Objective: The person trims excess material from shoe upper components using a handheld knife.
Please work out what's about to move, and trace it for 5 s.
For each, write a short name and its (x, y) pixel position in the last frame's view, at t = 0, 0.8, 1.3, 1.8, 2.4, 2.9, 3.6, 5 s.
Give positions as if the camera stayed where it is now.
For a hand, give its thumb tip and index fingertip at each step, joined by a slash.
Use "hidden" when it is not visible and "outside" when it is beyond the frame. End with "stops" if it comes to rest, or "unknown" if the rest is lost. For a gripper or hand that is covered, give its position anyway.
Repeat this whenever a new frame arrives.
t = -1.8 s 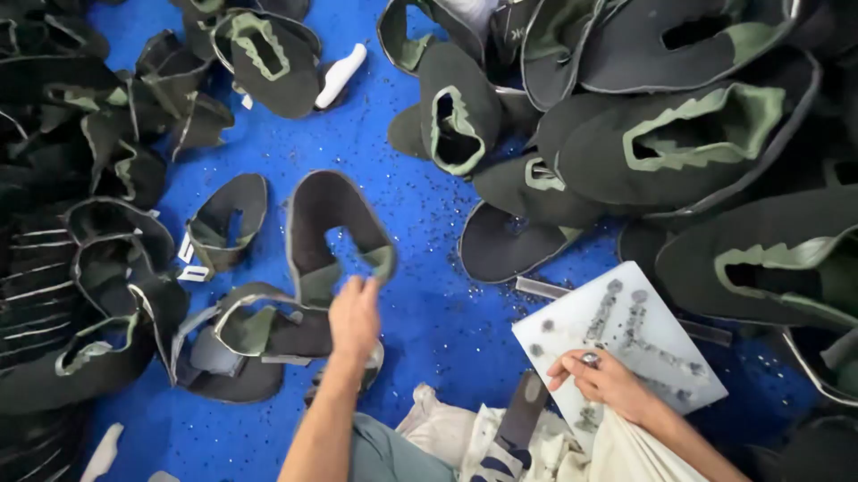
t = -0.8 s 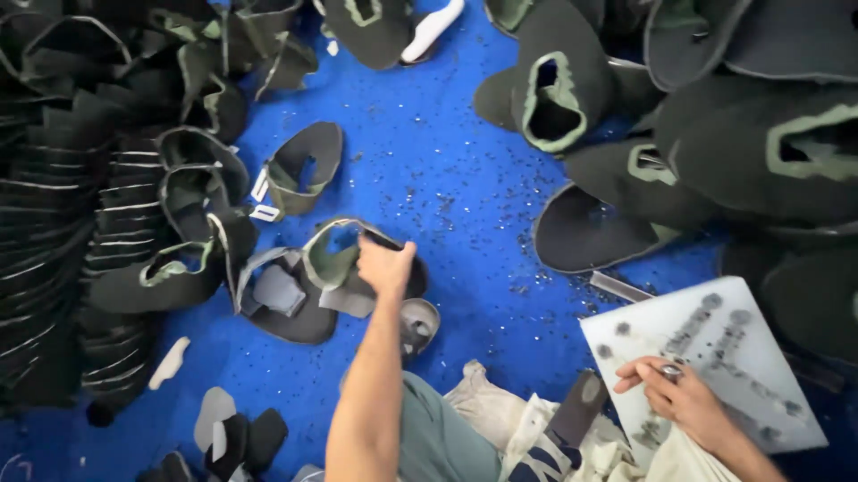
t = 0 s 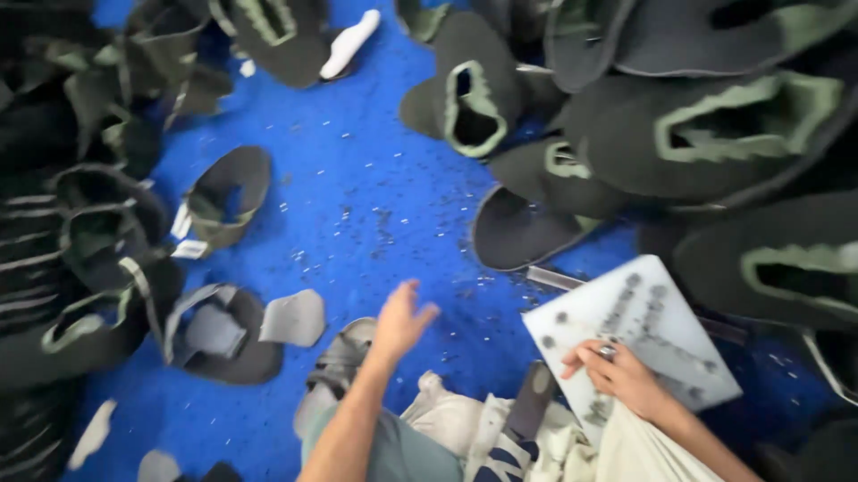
small metal hole punch: (606, 351) (693, 269) (721, 158) (577, 242) (716, 256) (685, 304) (640, 373) outside
black shoe upper with green trim: (559, 171) (502, 331) (489, 325) (459, 367) (652, 391) (676, 238) (623, 332) (629, 327)
black shoe upper with green trim: (778, 265) (778, 265) (778, 265) (778, 265) outside outside (539, 166) (539, 166)
black shoe upper with green trim: (711, 134) (711, 134) (649, 135) (455, 219) (455, 206) stops
black shoe upper with green trim: (526, 230) (548, 180) (427, 200) stops
black shoe upper with green trim: (587, 123) (587, 123) (582, 95) (524, 262) (649, 283) stops
left hand: (434, 304)/(415, 279) (455, 369)/(468, 331) (441, 361)/(448, 329) (413, 363)/(411, 349) (582, 385)/(608, 354) (627, 247)/(673, 221) (581, 440)/(606, 382) (532, 345)/(514, 293)
right hand: (586, 351)/(570, 360) (679, 261)/(695, 237) (683, 154)/(712, 155) (560, 238)/(562, 232) (702, 260)/(708, 249) (723, 253)/(726, 204) (655, 394)/(645, 337) outside

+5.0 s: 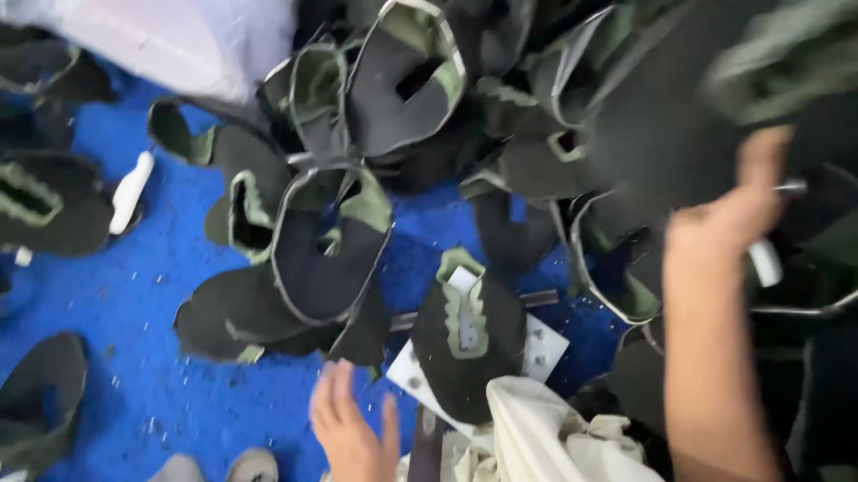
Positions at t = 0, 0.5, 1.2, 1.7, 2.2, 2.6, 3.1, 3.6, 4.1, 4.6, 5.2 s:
flat steel blade with cloth-wrapped handle: (426, 449) (407, 468) outside (409, 458) (452, 403) (405, 436) (447, 394) (393, 457) (401, 413) (442, 377) (397, 404)
small metal hole punch: (791, 187) (608, 255) (466, 308) (468, 321) (470, 313) (471, 306) (480, 312) (472, 306) (468, 280) (475, 282) (466, 284)
right hand: (770, 127)/(759, 101) (815, 166)/(809, 177) (464, 319)/(461, 320) (465, 334)/(466, 332) (476, 343)/(454, 333) (463, 314)/(460, 320) (474, 322)/(462, 315) (466, 311)/(454, 304) (462, 275)/(458, 280) (466, 296)/(453, 289) (461, 291)/(449, 283)

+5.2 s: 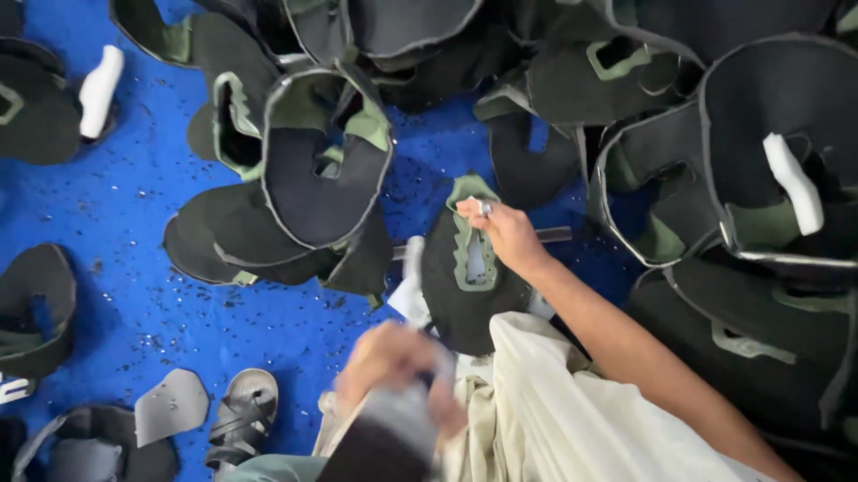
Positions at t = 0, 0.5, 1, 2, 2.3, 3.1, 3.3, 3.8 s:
flat steel blade with cloth-wrapped handle: (413, 328) (396, 357) (384, 374) (421, 326) (387, 360) (442, 278) (393, 313) (414, 324)
small metal hole punch: (484, 210) (460, 248) (461, 262) (474, 211) (463, 225) (471, 190) (473, 182) (484, 201)
left hand: (455, 386)/(407, 372) (430, 410)/(405, 402) (409, 466)/(373, 455) (441, 388)/(413, 378) (435, 429)/(375, 431) (452, 347)/(423, 328) (432, 373)/(402, 370) (436, 386)/(396, 355)
right hand: (478, 217)/(466, 209) (456, 252)/(449, 252) (455, 271)/(445, 265) (461, 220)/(451, 224) (456, 239)/(447, 238) (456, 230)/(445, 220) (466, 178)/(462, 193) (494, 190)/(486, 197)

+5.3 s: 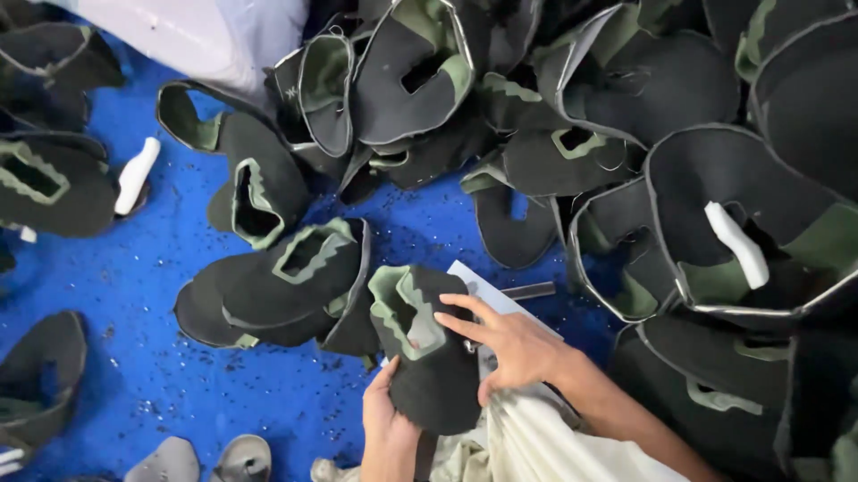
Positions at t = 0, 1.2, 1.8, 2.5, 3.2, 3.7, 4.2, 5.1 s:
flat steel blade with cloth-wrapped handle: hidden (409, 444) hidden hidden hidden (408, 454) (430, 442) (409, 404)
small metal hole punch: (471, 347) (508, 228) (480, 274) (458, 311) (480, 318) (474, 300) (469, 312) (477, 299)
black shoe upper with green trim: (426, 348) (443, 236) (458, 328) stops
left hand: (395, 359)/(411, 343) (405, 249)/(421, 217) (463, 434)/(471, 377) unknown
right hand: (480, 407)/(440, 316) (485, 233)/(461, 200) (514, 371)/(482, 345) (451, 321)/(442, 320) (471, 313)/(464, 316) (467, 306)/(461, 305) (465, 326)/(464, 325) (476, 296)/(471, 300)

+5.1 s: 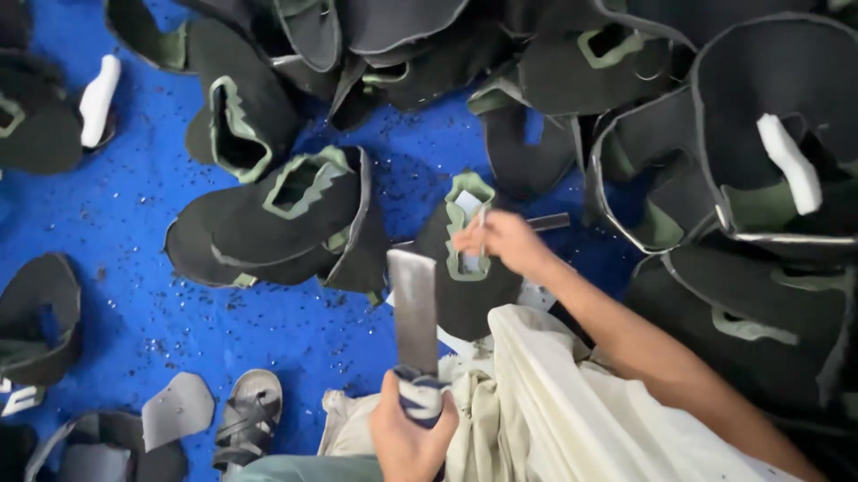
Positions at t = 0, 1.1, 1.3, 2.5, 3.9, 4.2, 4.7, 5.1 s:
flat steel blade with cloth-wrapped handle: (417, 335) (410, 340) (447, 299) (382, 358) (405, 334) (365, 379) (349, 340) (426, 300)
small metal hole punch: (481, 230) (477, 228) (478, 224) (481, 196) (462, 221) (452, 230) (456, 217) (456, 210)
left hand: (448, 397)/(422, 388) (452, 395)/(406, 382) (460, 359)/(430, 344) (430, 400)/(360, 401) (438, 391)/(408, 384) (414, 447)/(359, 444) (420, 391)/(381, 388) (442, 359)/(416, 346)
right hand: (480, 228)/(475, 231) (474, 237)/(466, 234) (476, 237)/(466, 230) (474, 205)/(466, 202) (452, 222)/(447, 226) (444, 245)/(441, 244) (452, 213)/(448, 218) (450, 231)/(440, 226)

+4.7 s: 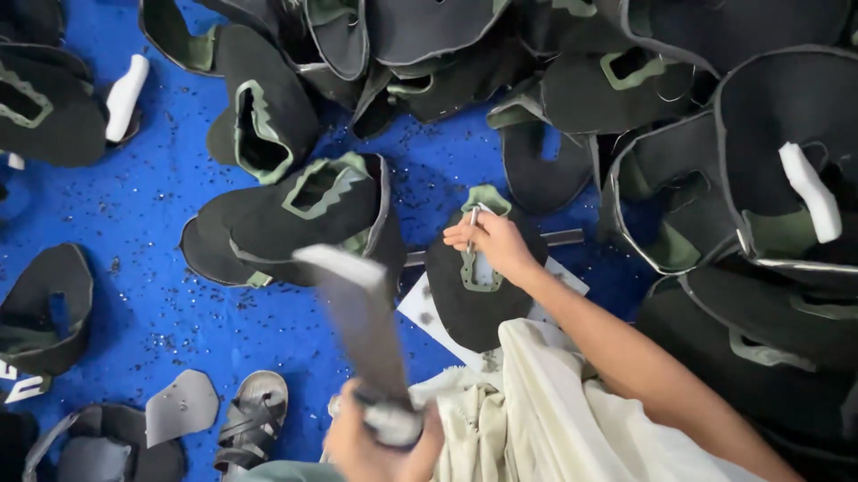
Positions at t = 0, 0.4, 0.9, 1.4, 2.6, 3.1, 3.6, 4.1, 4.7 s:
flat steel blade with cloth-wrapped handle: (365, 341) (439, 306) (390, 338) (357, 326) (437, 384) stops
small metal hole punch: (472, 225) (473, 218) (474, 210) (476, 199) (560, 199) (523, 234) (544, 148) (517, 307) (570, 248)
black shoe upper with green trim: (484, 270) (484, 270) (484, 270) (484, 270) (246, 79) hidden hidden hidden hidden
black shoe upper with green trim: (306, 210) (306, 210) (306, 210) (306, 210) (306, 210) (470, 270) (499, 145) (485, 265) (500, 263)
left hand: (434, 397)/(396, 391) (453, 366)/(428, 352) (441, 399)/(399, 389) (436, 395)/(384, 394) (345, 195)/(315, 183) (495, 343)/(482, 309) (463, 180)/(470, 149) (479, 356)/(492, 312) (469, 276)/(444, 234)
right hand: (469, 221)/(464, 225) (466, 238)/(456, 233) (468, 219)/(459, 218) (472, 189)/(466, 198) (543, 208)/(530, 195) (499, 258)/(490, 254) (530, 171)/(510, 135) (531, 306)/(499, 270) (576, 253)/(572, 240)

